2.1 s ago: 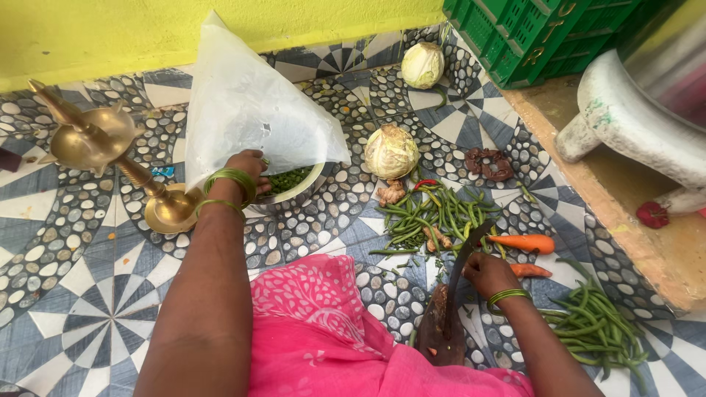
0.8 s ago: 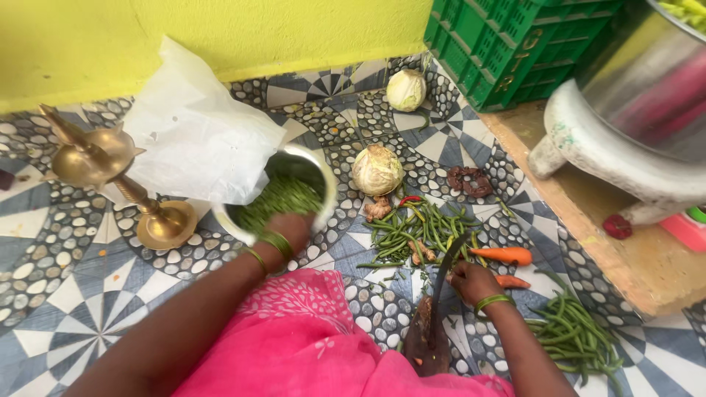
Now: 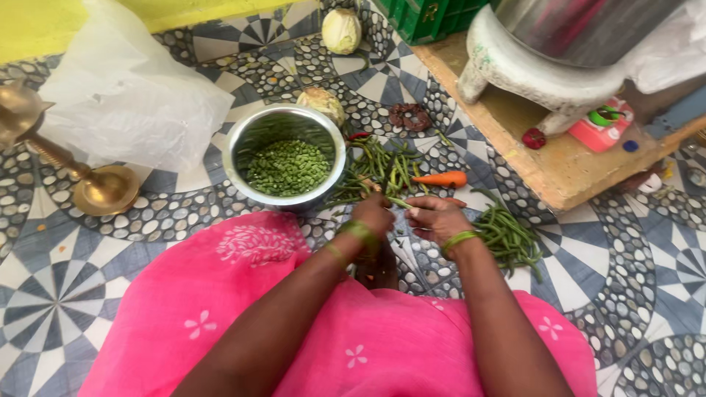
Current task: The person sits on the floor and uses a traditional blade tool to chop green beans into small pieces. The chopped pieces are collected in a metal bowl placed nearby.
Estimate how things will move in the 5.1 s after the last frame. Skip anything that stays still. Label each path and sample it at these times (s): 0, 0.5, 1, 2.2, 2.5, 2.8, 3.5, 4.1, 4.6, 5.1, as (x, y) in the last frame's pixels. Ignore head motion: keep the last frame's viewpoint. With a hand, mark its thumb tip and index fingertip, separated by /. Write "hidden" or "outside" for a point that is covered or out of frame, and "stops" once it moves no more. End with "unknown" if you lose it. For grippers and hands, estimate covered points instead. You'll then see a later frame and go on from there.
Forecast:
green bean: (399, 203) (396, 210) (395, 222) (394, 209) (389, 229) (394, 212) stops
left hand: (393, 218)/(387, 205) (389, 215)/(385, 209) (386, 224)/(385, 222) (385, 205)/(387, 208) (384, 219)/(383, 217) (380, 204)/(383, 211) (383, 206)/(384, 211) (380, 215)/(380, 217) (386, 210)/(383, 210) (380, 207)/(382, 211)
right hand: (414, 211)/(409, 205) (409, 212)/(404, 209) (399, 220)/(399, 218) (401, 211)/(400, 207) (396, 224)/(396, 221) (402, 215)/(400, 208) (402, 213)/(402, 206) (402, 216)/(398, 212) stops

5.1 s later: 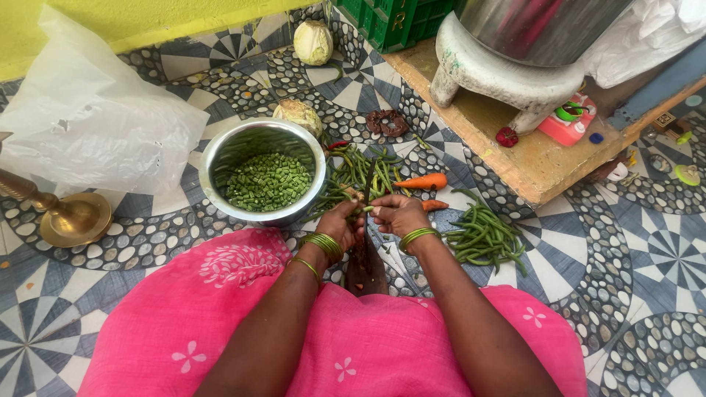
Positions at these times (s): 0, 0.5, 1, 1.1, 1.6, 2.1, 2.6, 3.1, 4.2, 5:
steel bowl of chopped beans: (263, 169) (263, 169) (263, 169) (263, 169) (263, 169) (263, 169) (263, 169) (250, 157) (244, 156) (244, 156)
green bean: (367, 208) (369, 206) (372, 227) (377, 221) (372, 207) hidden hidden hidden hidden hidden
green bean: hidden hidden hidden hidden hidden hidden hidden (414, 187) (376, 205) (374, 202)
left hand: (355, 204)/(358, 207) (366, 206)/(365, 207) (366, 222)/(362, 221) (361, 218)/(359, 217) (368, 208)/(365, 206) (289, 151)/(288, 155) (273, 151)/(256, 128) (289, 190)/(290, 173) (369, 206)/(367, 207) (369, 203)/(368, 202)
right hand: (377, 209)/(374, 206) (375, 208)/(376, 205) (378, 227)/(377, 225) (382, 219)/(381, 217) (376, 210)/(377, 209) (375, 207)/(376, 197) (361, 200)/(361, 197) (427, 206)/(418, 186) (380, 209)/(379, 207) (382, 206)/(379, 200)

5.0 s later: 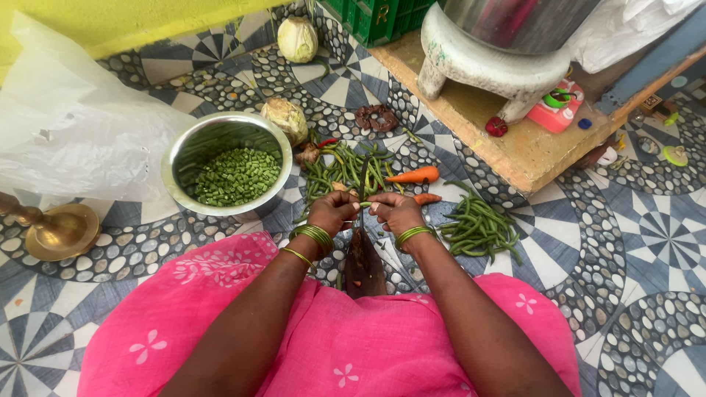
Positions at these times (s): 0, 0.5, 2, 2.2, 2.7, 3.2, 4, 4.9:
green bean: (364, 204) (366, 207) (366, 203) (367, 205) (365, 208) (370, 214) (369, 223) (371, 222)
left hand: (359, 205)/(358, 204) (354, 209)/(358, 207) (348, 199)/(354, 201) (359, 203)/(358, 203) (352, 200)/(357, 204) (356, 211)/(354, 215) (358, 222)/(358, 224) (359, 221)/(357, 218)
right hand: (372, 207)/(369, 202) (373, 210)/(369, 207) (374, 207)/(371, 203) (370, 208)/(369, 203) (374, 214)/(370, 205) (376, 219)/(374, 214) (374, 226)/(373, 224) (375, 222)/(373, 218)

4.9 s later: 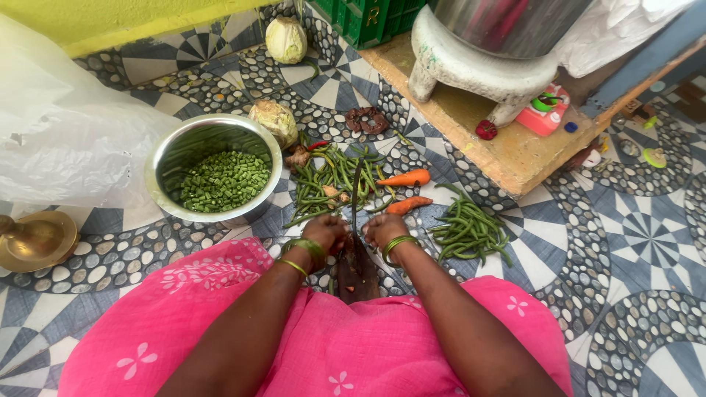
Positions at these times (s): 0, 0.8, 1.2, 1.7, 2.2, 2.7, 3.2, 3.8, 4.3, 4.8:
green bean: (360, 229) (355, 232) (353, 213) (357, 226) (356, 218) hidden hidden hidden hidden hidden
green bean: hidden hidden hidden hidden hidden hidden hidden hidden (350, 169) (360, 214)
left hand: (347, 229)/(345, 226) (348, 226)/(347, 226) (348, 210)/(347, 209) (344, 227)/(342, 225) (352, 216)/(350, 215) (273, 167)/(277, 166) (219, 155)/(190, 145) (256, 147)/(252, 138) (317, 184)/(315, 177) (350, 217)/(348, 217)
right hand: (363, 230)/(362, 226) (359, 228)/(357, 228) (360, 214)/(358, 210) (361, 227)/(358, 225) (360, 219)/(360, 215) (359, 201)/(355, 195) (326, 210)/(327, 202) (302, 188)/(302, 178) (371, 178)/(363, 168) (371, 215)/(367, 218)

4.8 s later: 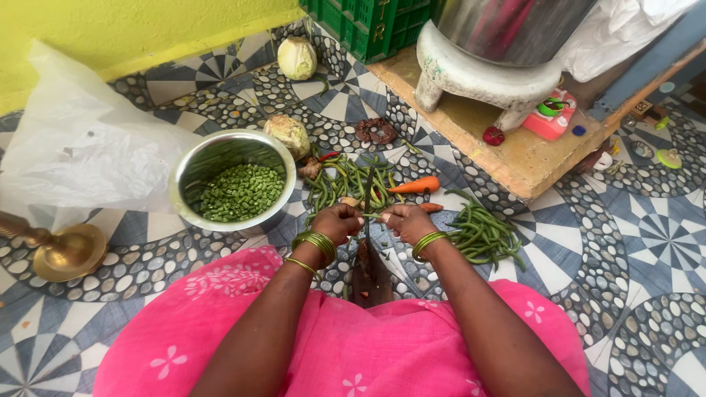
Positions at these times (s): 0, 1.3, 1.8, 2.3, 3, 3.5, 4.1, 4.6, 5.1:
left hand: (362, 219)/(360, 219) (361, 225)/(361, 224) (360, 210)/(359, 209) (352, 206)/(359, 209) (355, 207)/(363, 211) (353, 212)/(359, 213) (358, 219)/(358, 218) (363, 211)/(362, 210) (354, 204)/(359, 209)

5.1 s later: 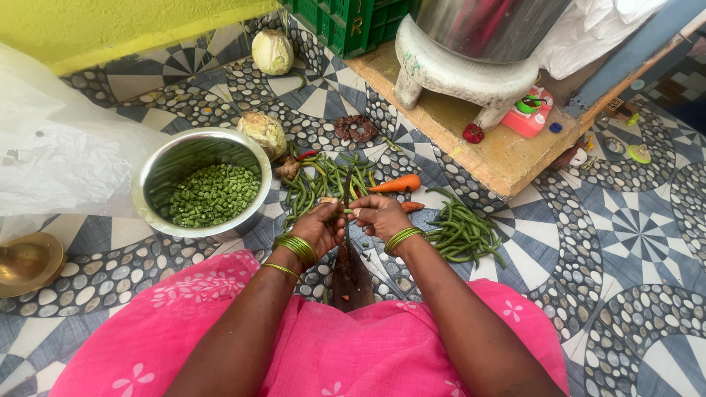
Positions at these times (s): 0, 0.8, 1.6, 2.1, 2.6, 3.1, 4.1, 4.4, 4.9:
left hand: (334, 202)/(339, 207) (338, 204)/(342, 207) (335, 207)/(338, 206) (344, 221)/(341, 220) (343, 208)/(341, 207) (343, 212)/(340, 211) (181, 155)/(187, 155) (187, 157)/(192, 161) (179, 135)/(178, 132)
right hand: (358, 210)/(354, 207) (356, 207)/(354, 205) (358, 209)/(354, 205) (353, 220)/(353, 219) (352, 210)/(351, 208) (351, 211)/(350, 212) (365, 169)/(361, 164) (354, 151)/(349, 147) (352, 162)/(355, 153)

